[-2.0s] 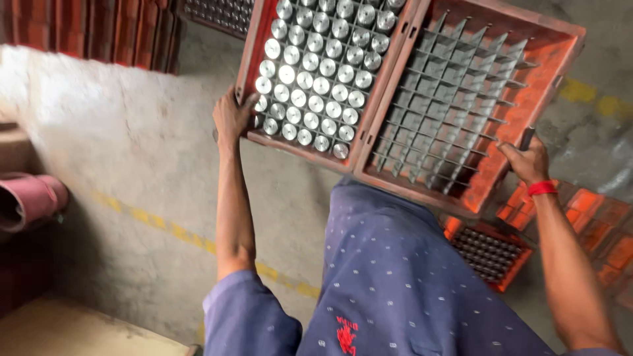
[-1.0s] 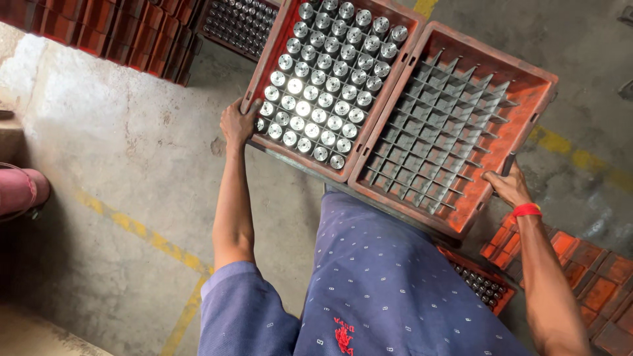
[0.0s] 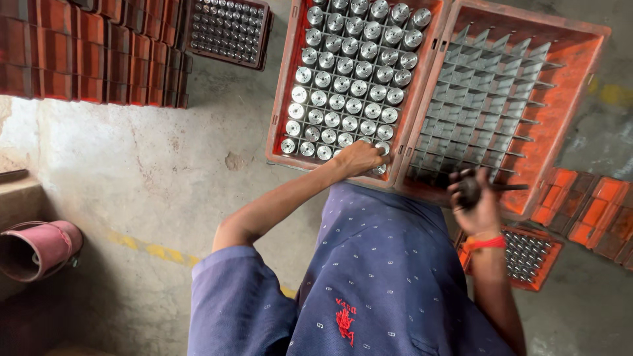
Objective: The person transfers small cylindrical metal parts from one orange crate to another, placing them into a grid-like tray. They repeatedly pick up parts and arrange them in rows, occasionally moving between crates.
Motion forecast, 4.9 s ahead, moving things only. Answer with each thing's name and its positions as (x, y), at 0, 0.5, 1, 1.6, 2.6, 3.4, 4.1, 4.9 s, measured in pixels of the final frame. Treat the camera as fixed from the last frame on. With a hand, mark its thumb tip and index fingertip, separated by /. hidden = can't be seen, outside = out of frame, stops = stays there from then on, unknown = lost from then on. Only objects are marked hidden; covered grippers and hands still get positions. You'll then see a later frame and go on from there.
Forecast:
metal gauge tool with rod handle: (480, 189) (465, 197) (494, 167) (475, 171) (489, 174) (494, 173) (499, 170) (480, 175)
small metal cylinder: (379, 167) (399, 163) (454, 185) (454, 194) (407, 173) stops
small metal cylinder: (382, 148) (382, 148) (382, 148) (382, 148) (380, 147) (474, 195) (433, 180) (424, 177)
left hand: (375, 162)/(390, 156) (388, 180)/(389, 155) (452, 189)/(442, 177) (455, 201)/(441, 185) (368, 154)/(366, 135) (459, 201)/(453, 184) (430, 192)/(426, 172) (376, 132)/(370, 113)
right hand: (491, 171)/(473, 174) (456, 182)/(446, 182) (479, 151)/(479, 143) (456, 161)/(455, 155) (484, 156)/(469, 165) (475, 162)/(474, 156) (484, 155)/(485, 152) (467, 162)/(467, 158)

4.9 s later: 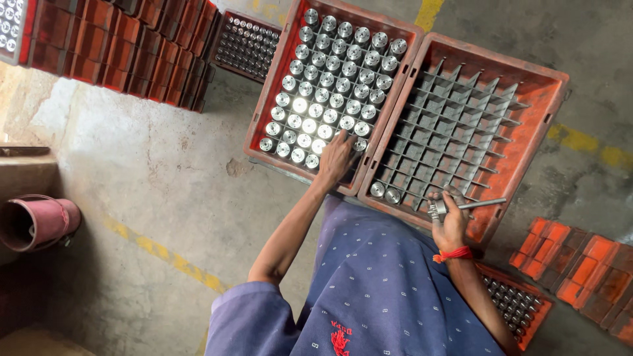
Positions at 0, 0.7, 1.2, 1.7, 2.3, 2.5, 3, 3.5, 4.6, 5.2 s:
metal gauge tool with rod handle: (457, 208) (463, 201) (481, 208) (472, 223) (465, 221) (459, 209) (461, 205) (485, 216) (460, 202) (486, 213)
small metal cylinder: (359, 144) (429, 212) (424, 208) (408, 201) stops
small metal cylinder: (362, 129) (362, 129) (362, 129) (362, 129) (352, 129) (387, 164) (432, 215) (421, 208) stops
small metal cylinder: (368, 112) (368, 112) (368, 112) (368, 112) (368, 112) (368, 112) (368, 112) (368, 112) (402, 183) (446, 224)
left hand: (360, 152)/(356, 133) (426, 222)/(423, 205) (418, 221)/(412, 201) (365, 176)/(374, 164) (365, 145)/(358, 126) (398, 174)/(389, 156) (438, 229)/(431, 207) (410, 218)/(423, 208) (410, 190)/(406, 180) (445, 238)/(440, 214)
right hand: (446, 194)/(446, 189) (446, 187)/(448, 182) (467, 193)/(468, 188) (459, 206)/(461, 201) (450, 205)/(451, 200) (444, 195)/(445, 188) (445, 193)/(445, 189) (474, 199)/(475, 194) (446, 187)/(446, 184) (473, 200)/(473, 194)

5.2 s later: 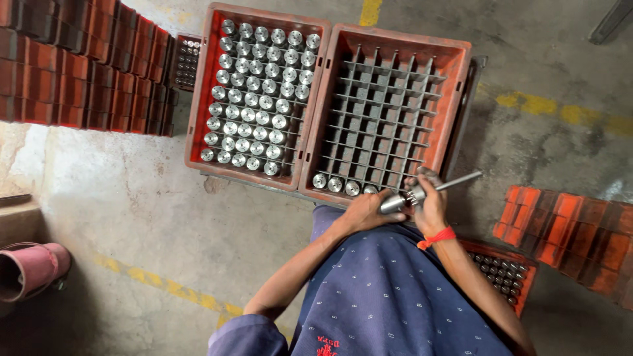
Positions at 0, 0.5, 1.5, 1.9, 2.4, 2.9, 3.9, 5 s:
metal gauge tool with rod handle: (435, 188) (443, 201) (408, 187) (405, 186) (461, 191) (442, 205) (398, 171) (420, 190)
small metal cylinder: (392, 204) (381, 194) (381, 194) (381, 194) (381, 194) (381, 194) hidden hidden
small metal cylinder: (302, 92) (302, 92) (327, 148) (375, 197) (406, 201) (407, 201) (411, 201) hidden
small metal cylinder: (306, 77) (306, 77) (306, 77) (306, 77) (306, 77) (306, 77) (353, 183) (334, 167)
left hand: (399, 218)/(393, 196) (357, 189)/(364, 179) (340, 158)/(337, 147) (383, 211)/(381, 194) (391, 212)/(408, 199) (312, 104)/(308, 89) (358, 192)/(355, 180) (322, 164)/(327, 151)
right hand: (421, 177)/(421, 171) (432, 186)/(433, 180) (393, 176)/(392, 169) (386, 173)/(384, 169) (449, 176)/(449, 170) (430, 187)/(430, 181) (380, 160)/(381, 154) (409, 176)/(410, 170)

